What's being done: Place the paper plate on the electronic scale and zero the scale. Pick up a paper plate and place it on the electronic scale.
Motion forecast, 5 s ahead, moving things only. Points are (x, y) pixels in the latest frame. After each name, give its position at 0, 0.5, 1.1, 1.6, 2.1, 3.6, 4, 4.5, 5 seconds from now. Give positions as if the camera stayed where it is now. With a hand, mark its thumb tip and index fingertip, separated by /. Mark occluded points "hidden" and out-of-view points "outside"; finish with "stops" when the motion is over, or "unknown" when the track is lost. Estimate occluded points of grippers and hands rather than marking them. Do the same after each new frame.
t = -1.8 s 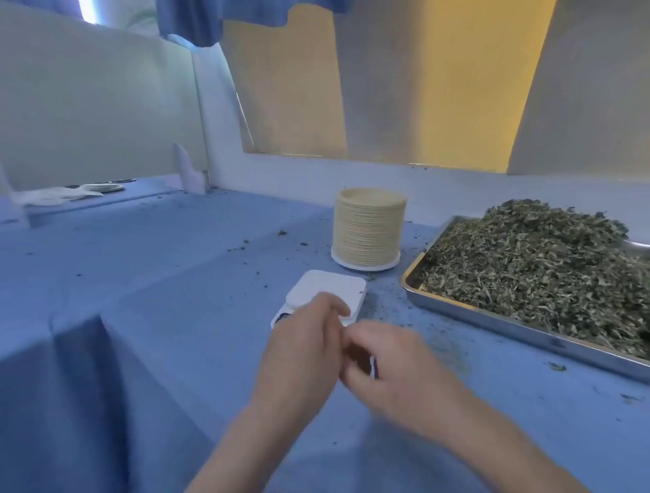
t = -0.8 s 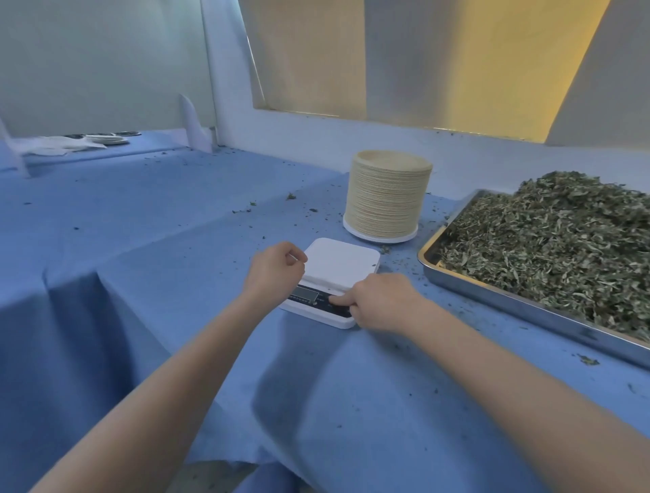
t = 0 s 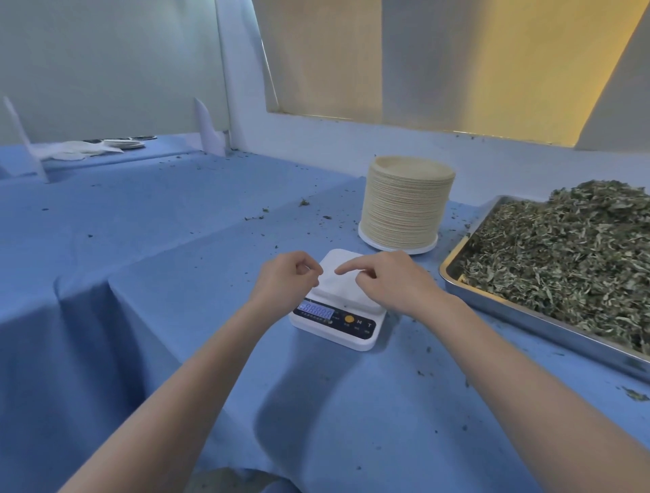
beige paper plate: (413, 168) (413, 168) (413, 168) (410, 168) (424, 142) (351, 270) stops
left hand: (309, 269)/(323, 272) (319, 260)/(331, 264) (400, 165)/(410, 170) (370, 166)/(375, 163) (377, 136)/(385, 129) (330, 231)/(319, 208) (344, 242)/(355, 228) (349, 251)/(368, 243) (335, 249)/(356, 237)
right hand: (366, 270)/(332, 269) (365, 271)/(336, 274) (423, 172)/(399, 173) (450, 171)/(452, 163) (472, 144)/(474, 135) (361, 231)/(365, 217) (355, 258)/(351, 242) (364, 328)/(354, 255) (361, 329)/(347, 243)

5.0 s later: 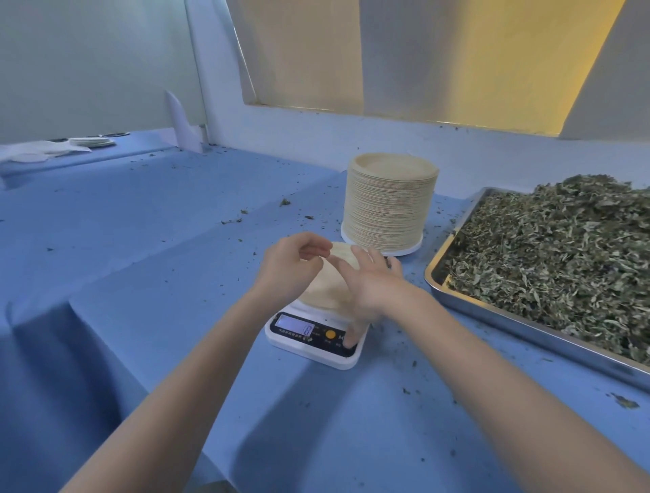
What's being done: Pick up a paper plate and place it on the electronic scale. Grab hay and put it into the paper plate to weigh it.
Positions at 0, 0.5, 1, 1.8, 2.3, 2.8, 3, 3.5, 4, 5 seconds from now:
handful of hay: hidden hidden hidden (486, 283) (502, 252) (488, 217) (417, 207) (346, 275) stops
left hand: (312, 259)/(334, 246) (314, 255)/(337, 243) (496, 273)/(522, 254) (485, 301)/(484, 251) (496, 276)/(501, 228) (470, 249)/(484, 204) (400, 235)/(415, 204) (325, 256)/(330, 228) (315, 238)/(323, 228) (452, 278)/(452, 273)
right hand: (343, 344)/(326, 251) (313, 279)/(323, 243) (502, 289)/(510, 262) (486, 305)/(482, 264) (504, 258)/(501, 233) (480, 226)/(481, 200) (407, 215)/(405, 187) (335, 243)/(328, 235) (335, 232)/(316, 224) (466, 288)/(464, 276)

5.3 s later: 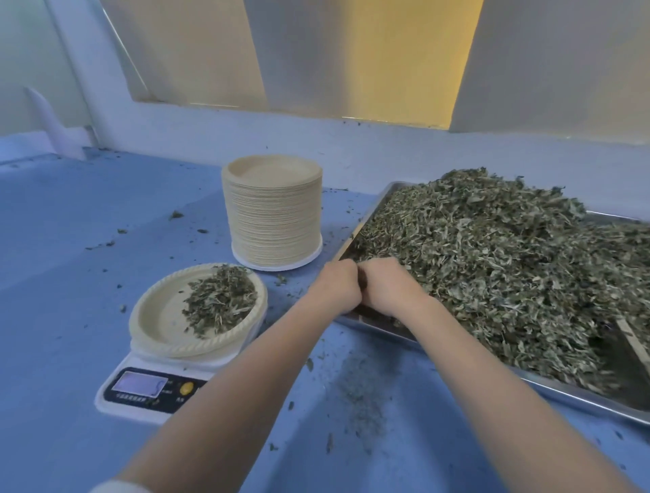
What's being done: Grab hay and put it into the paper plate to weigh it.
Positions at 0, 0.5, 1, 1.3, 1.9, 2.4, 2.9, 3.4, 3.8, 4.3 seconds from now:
beige paper plate: (198, 309) (198, 309) (198, 309) (198, 309) (198, 309) (198, 309) (198, 309) (198, 309) (195, 305) (112, 231)
handful of hay: (219, 300) (219, 300) (219, 300) (219, 300) (219, 300) (219, 300) (219, 300) (219, 300) (210, 305) (133, 231)
handful of hay: (362, 278) (360, 264) (242, 243) (223, 278) (224, 291) (224, 291) (224, 291) (224, 291) (218, 286) (136, 216)
left hand: (349, 284)/(350, 283) (345, 277)/(361, 259) (212, 261)/(234, 235) (181, 272)/(189, 240) (159, 252)/(176, 235) (200, 254)/(207, 236) (348, 282)/(354, 266) (198, 260)/(203, 241) (150, 286)/(147, 278) (53, 245)/(59, 236)
right hand: (359, 289)/(358, 288) (354, 263)/(346, 256) (215, 235)/(215, 235) (190, 262)/(193, 262) (162, 243)/(157, 247) (190, 245)/(186, 252) (345, 280)/(341, 273) (230, 329)/(242, 262) (201, 346)/(233, 253) (158, 258)/(180, 230)

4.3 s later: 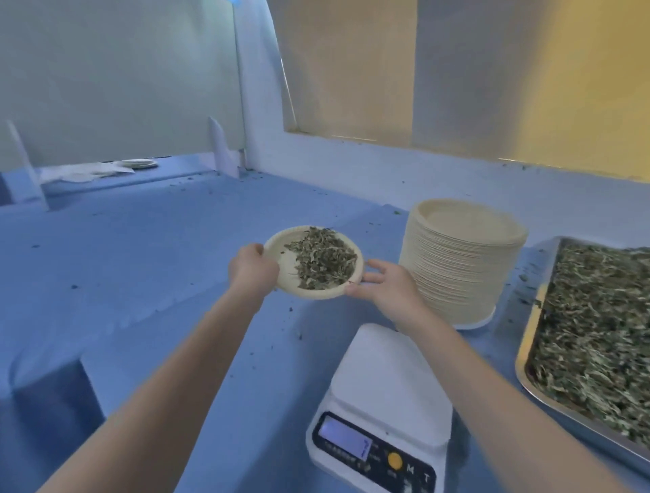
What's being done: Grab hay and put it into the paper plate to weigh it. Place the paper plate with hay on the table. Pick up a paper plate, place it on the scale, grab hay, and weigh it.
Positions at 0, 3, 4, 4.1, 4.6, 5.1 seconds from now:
beige paper plate: (313, 262) hidden hidden hidden (400, 232) (400, 232)
beige paper plate: (469, 223) (459, 215) (470, 203) (464, 218) (393, 346) (393, 352)
left hand: (261, 266)/(270, 261) (423, 208)/(426, 211) (404, 195)/(423, 182) (393, 209)/(408, 194) (331, 345)/(347, 334) (339, 330)/(318, 310)
right hand: (344, 295)/(358, 266) (498, 206)/(515, 204) (528, 203)/(554, 217) (531, 219)/(567, 235) (459, 357)/(471, 377) (449, 341)/(466, 335)

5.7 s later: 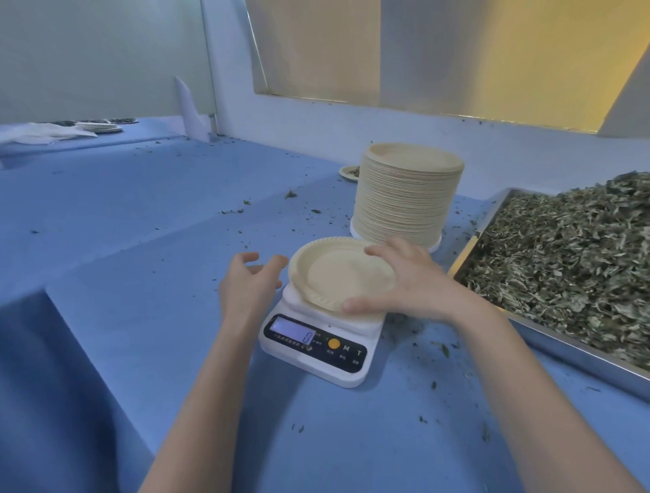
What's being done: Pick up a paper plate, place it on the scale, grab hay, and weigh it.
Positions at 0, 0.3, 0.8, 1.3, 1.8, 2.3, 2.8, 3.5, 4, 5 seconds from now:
beige paper plate: (343, 274) (349, 276) (349, 276) (349, 276) (349, 276) (349, 276) (349, 276) (349, 276) (349, 276) (292, 200)
handful of hay: hidden hidden hidden (504, 298) (519, 280) (473, 219) (346, 272) (346, 272) (346, 272) (292, 199)
left hand: (282, 257)/(262, 253) (285, 252)/(263, 242) (496, 253)/(496, 242) (516, 290)/(505, 273) (516, 304)/(524, 275) (472, 245)/(476, 213) (346, 242)/(352, 211) (312, 224)/(325, 221) (341, 238)/(353, 229) (244, 206)/(253, 207)
right hand: (340, 305)/(360, 247) (341, 322)/(355, 246) (491, 276)/(500, 230) (518, 324)/(507, 283) (520, 304)/(518, 275) (475, 242)/(474, 209) (366, 265)/(352, 225) (332, 238)/(322, 229) (357, 243)/(348, 234) (327, 238)/(337, 208)

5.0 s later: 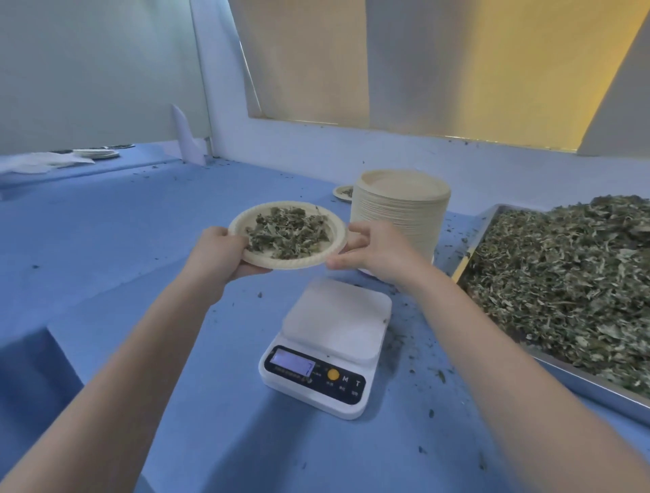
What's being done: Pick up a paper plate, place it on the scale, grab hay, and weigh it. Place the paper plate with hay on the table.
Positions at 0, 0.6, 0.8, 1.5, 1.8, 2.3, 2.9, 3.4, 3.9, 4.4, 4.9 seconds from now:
beige paper plate: (287, 235) (316, 121) (366, 130) (394, 197) (399, 190) (399, 165) hidden hidden hidden hidden hidden
beige paper plate: (403, 186) (403, 186) (403, 186) (403, 186) (403, 186) (403, 186) (403, 186) (403, 186) (400, 184) (406, 173) (388, 211)
handful of hay: (287, 233) (317, 122) (366, 131) (394, 196) (399, 189) (400, 164) hidden hidden hidden hidden hidden
left hand: (242, 240)/(250, 241) (297, 129)/(294, 128) (344, 149)/(344, 142) (379, 206)/(374, 206) (388, 210)/(384, 202) (386, 146)/(390, 144) (430, 186)/(434, 188) (479, 267)/(490, 266) (373, 187)/(360, 192) (363, 174)/(362, 177) (327, 210)/(331, 199)
right hand: (323, 270)/(331, 240) (353, 139)/(349, 136) (397, 147)/(400, 135) (414, 213)/(416, 214) (418, 205)/(418, 202) (423, 156)/(424, 155) (439, 170)/(433, 163) (510, 259)/(499, 252) (429, 191)/(442, 192) (448, 178)/(449, 174) (438, 224)/(463, 213)

